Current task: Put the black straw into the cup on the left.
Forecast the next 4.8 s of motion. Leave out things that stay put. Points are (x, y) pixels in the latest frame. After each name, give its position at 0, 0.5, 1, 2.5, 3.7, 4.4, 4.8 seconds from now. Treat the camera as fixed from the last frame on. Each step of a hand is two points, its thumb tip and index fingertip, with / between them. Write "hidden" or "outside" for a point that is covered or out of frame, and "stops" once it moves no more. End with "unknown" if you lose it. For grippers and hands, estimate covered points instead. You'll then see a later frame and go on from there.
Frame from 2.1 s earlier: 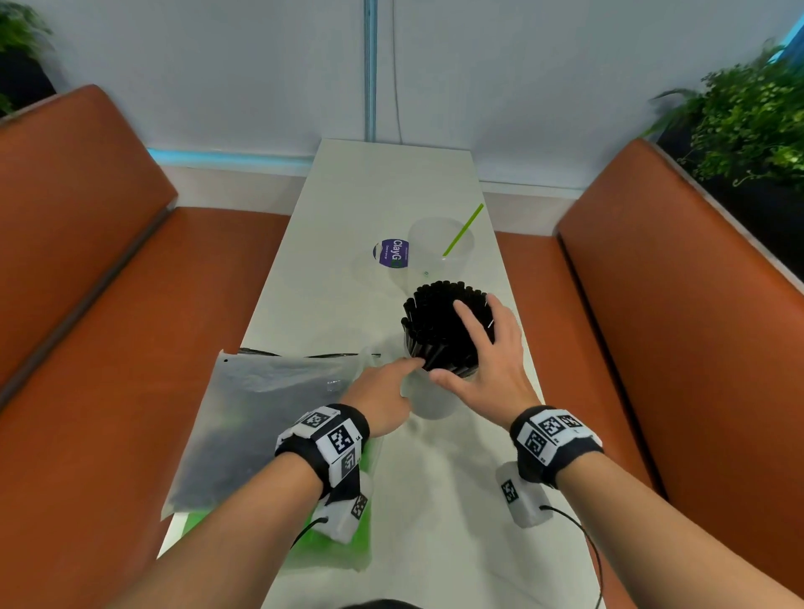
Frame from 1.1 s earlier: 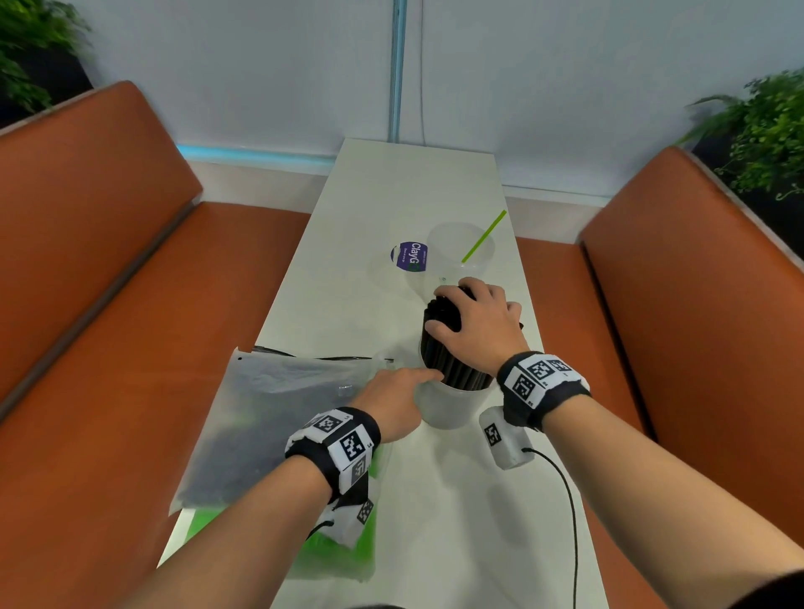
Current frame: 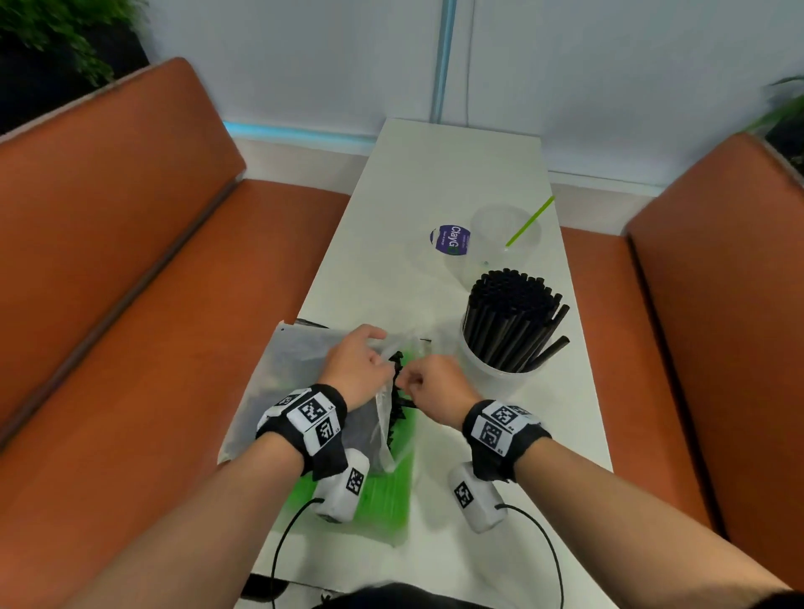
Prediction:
bundle of black straws: hidden hidden hidden (437, 391) (500, 331) (537, 310) (559, 300)
left hand: (384, 365)/(386, 336) (383, 360)/(387, 328) (380, 358)/(385, 327) (382, 356)/(387, 337) (468, 323)/(452, 287) (500, 381)/(491, 344) (459, 319)/(481, 329)
right hand: (418, 383)/(398, 388) (359, 402)/(353, 387) (354, 402)/(358, 412) (494, 426)/(483, 424) (467, 348)/(471, 338) (548, 259)/(557, 254) (571, 246)/(582, 240)

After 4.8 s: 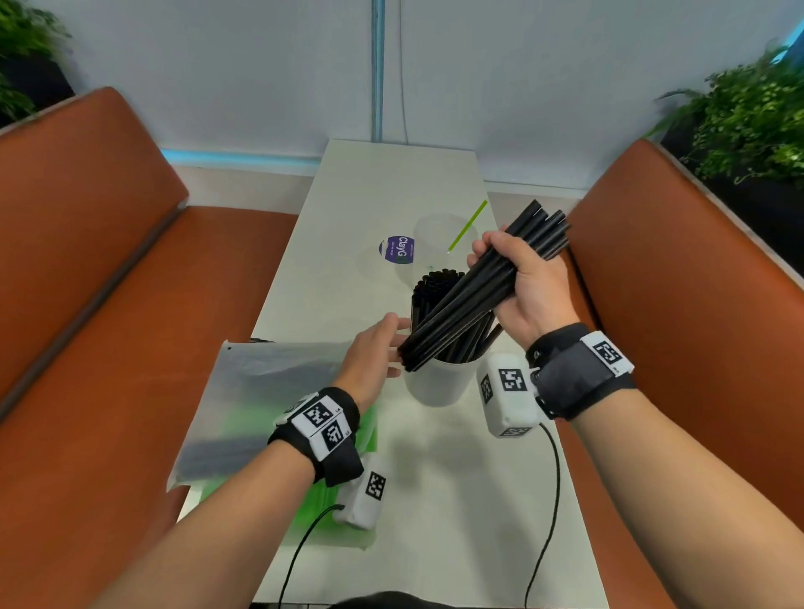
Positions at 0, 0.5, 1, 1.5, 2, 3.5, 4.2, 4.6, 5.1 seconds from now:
bundle of black straws: (482, 289) (507, 292) (477, 322) hidden hidden hidden hidden hidden hidden
left hand: (399, 316)/(422, 325) (410, 394)/(440, 353) (405, 391)/(441, 352) (408, 390)/(442, 353) (404, 392)/(444, 353) (348, 376)/(355, 338) (345, 376)/(350, 340) (337, 369)/(343, 336) (325, 359)/(335, 336)
right hand: (486, 240)/(495, 234) (507, 245)/(519, 241) (455, 308)/(479, 292) (430, 299)/(428, 272) (416, 305)/(424, 278) (342, 408)/(332, 399) (341, 413)/(337, 396) (342, 403)/(342, 409) (424, 431)/(432, 419)

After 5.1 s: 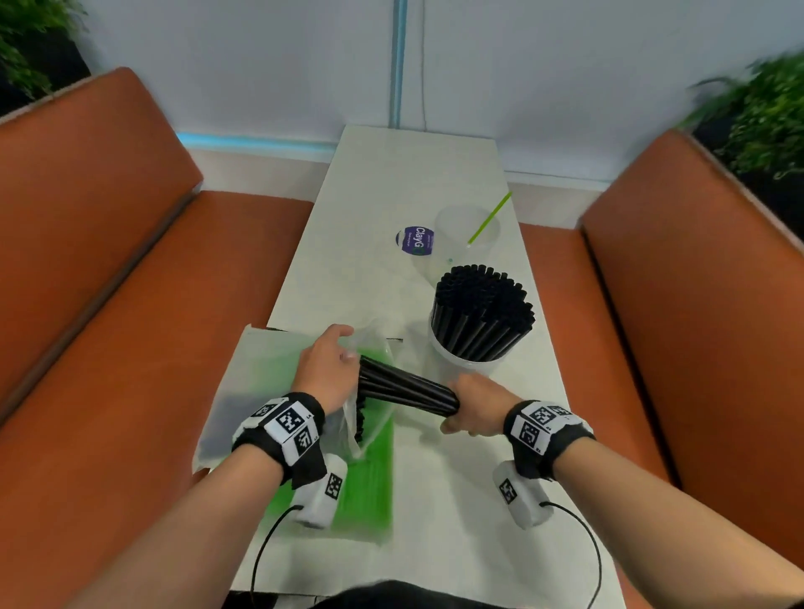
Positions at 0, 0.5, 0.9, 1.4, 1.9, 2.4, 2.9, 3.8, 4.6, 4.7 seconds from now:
bundle of black straws: (404, 385) (423, 368) (459, 383) (470, 286) (475, 311) (466, 303) (532, 292) (519, 305) hidden hidden
left hand: (344, 354)/(354, 330) (388, 303)/(391, 287) (423, 302)/(441, 297) (470, 371)/(453, 323) (440, 389)/(433, 371) (372, 292)/(409, 304) (415, 363)/(442, 334) (414, 383)/(455, 350) (422, 377)/(454, 353) (421, 375)/(450, 354)
right hand: (443, 428)/(451, 417) (453, 420)/(455, 408) (433, 397)/(436, 386) (430, 290)/(439, 278) (476, 262)/(482, 264) (482, 254)/(493, 256) (533, 246)/(548, 238) (500, 278)/(506, 269) (448, 302)/(449, 270) (434, 325)/(438, 282)

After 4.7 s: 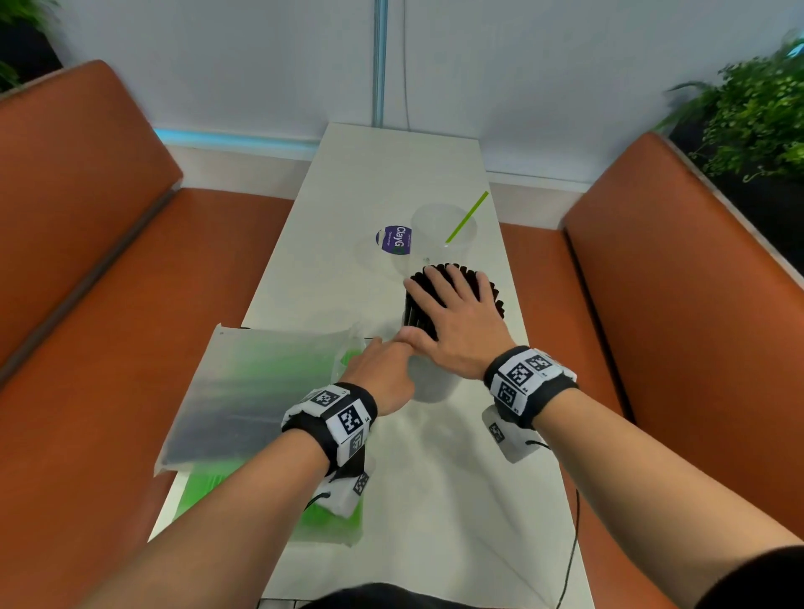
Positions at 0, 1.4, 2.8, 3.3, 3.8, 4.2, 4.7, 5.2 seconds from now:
bundle of black straws: hidden hidden (253, 403) (363, 389) (424, 384) (403, 373) (427, 343) (465, 287)
left hand: (391, 375)/(422, 353) (324, 362)/(326, 329) (335, 369)/(334, 336) (324, 356)/(328, 337) (331, 335)/(334, 326) (358, 283)/(375, 275) (369, 270)/(367, 251) (434, 372)/(415, 368)
right hand: (404, 324)/(410, 281) (352, 364)/(340, 368) (321, 407)/(307, 385) (417, 398)/(410, 393) (449, 442)/(453, 439) (418, 433)/(422, 424) (397, 359)/(401, 350) (450, 258)/(452, 249)

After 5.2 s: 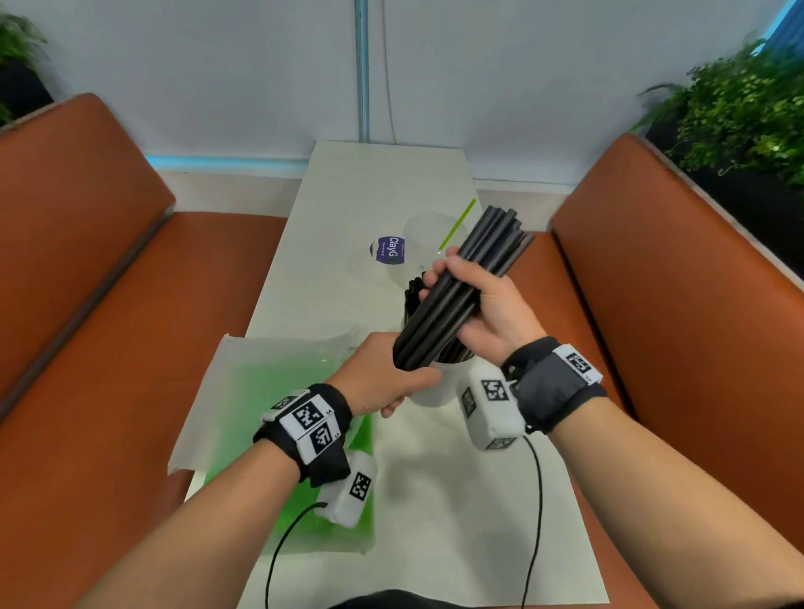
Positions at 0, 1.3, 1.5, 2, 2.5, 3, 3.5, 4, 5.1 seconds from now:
bundle of black straws: (460, 290) (482, 287) (478, 281) (451, 296) (448, 311) hidden hidden hidden hidden
left hand: (435, 374)/(417, 372) (391, 375)/(417, 347) (386, 377)/(421, 347) (385, 376)/(422, 348) (391, 377)/(421, 347) (392, 376)/(420, 347) (389, 377)/(415, 350) (388, 381)/(421, 350) (316, 386)/(322, 357)
right hand: (444, 263)/(445, 255) (467, 256)/(474, 249) (460, 248)/(464, 244) (425, 281)/(423, 266) (431, 277)/(447, 220) (405, 312)/(406, 271) (398, 335)/(401, 287) (403, 314)/(398, 287) (388, 311)/(364, 282)

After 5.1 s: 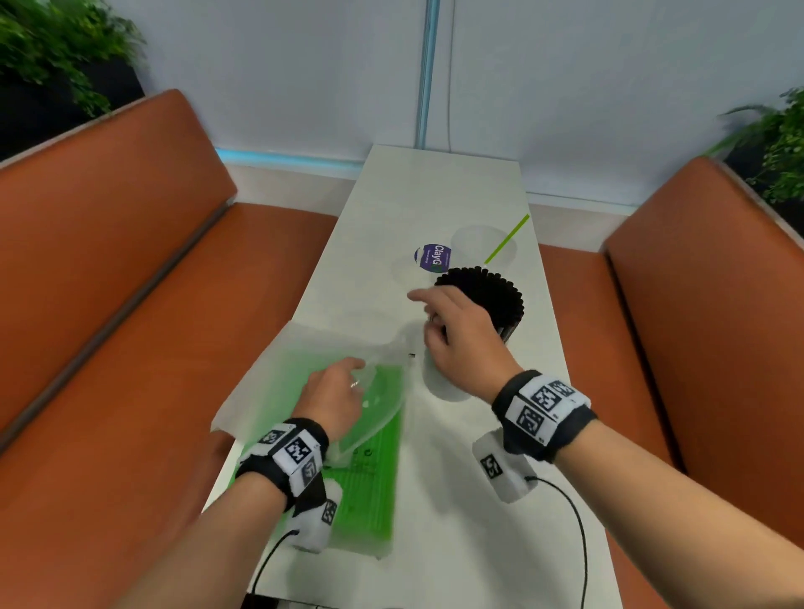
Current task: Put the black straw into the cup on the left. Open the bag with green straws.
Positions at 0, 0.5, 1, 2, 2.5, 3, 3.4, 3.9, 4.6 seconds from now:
frosted plastic bag: (314, 390) (331, 310) (379, 256) (520, 504) (503, 481) stops
zip bag of green straws: (329, 446) (329, 446) (329, 446) (329, 446) (328, 438) (282, 443) (255, 456) (288, 334) (327, 374)
left hand: (352, 385)/(360, 358) (254, 280)/(271, 283) (296, 275)/(298, 252) (486, 528)/(488, 438) (412, 440)/(406, 397) (333, 479)/(331, 426) (297, 461)/(298, 446) (211, 261)/(180, 230) (227, 305)/(233, 283)
right hand: (433, 321)/(412, 290) (400, 301)/(390, 286) (486, 235)/(475, 263) (542, 497)/(562, 454) (513, 482)/(520, 451) (393, 413)/(409, 393) (376, 419)/(374, 418) (357, 277)/(349, 278) (392, 284)/(378, 280)

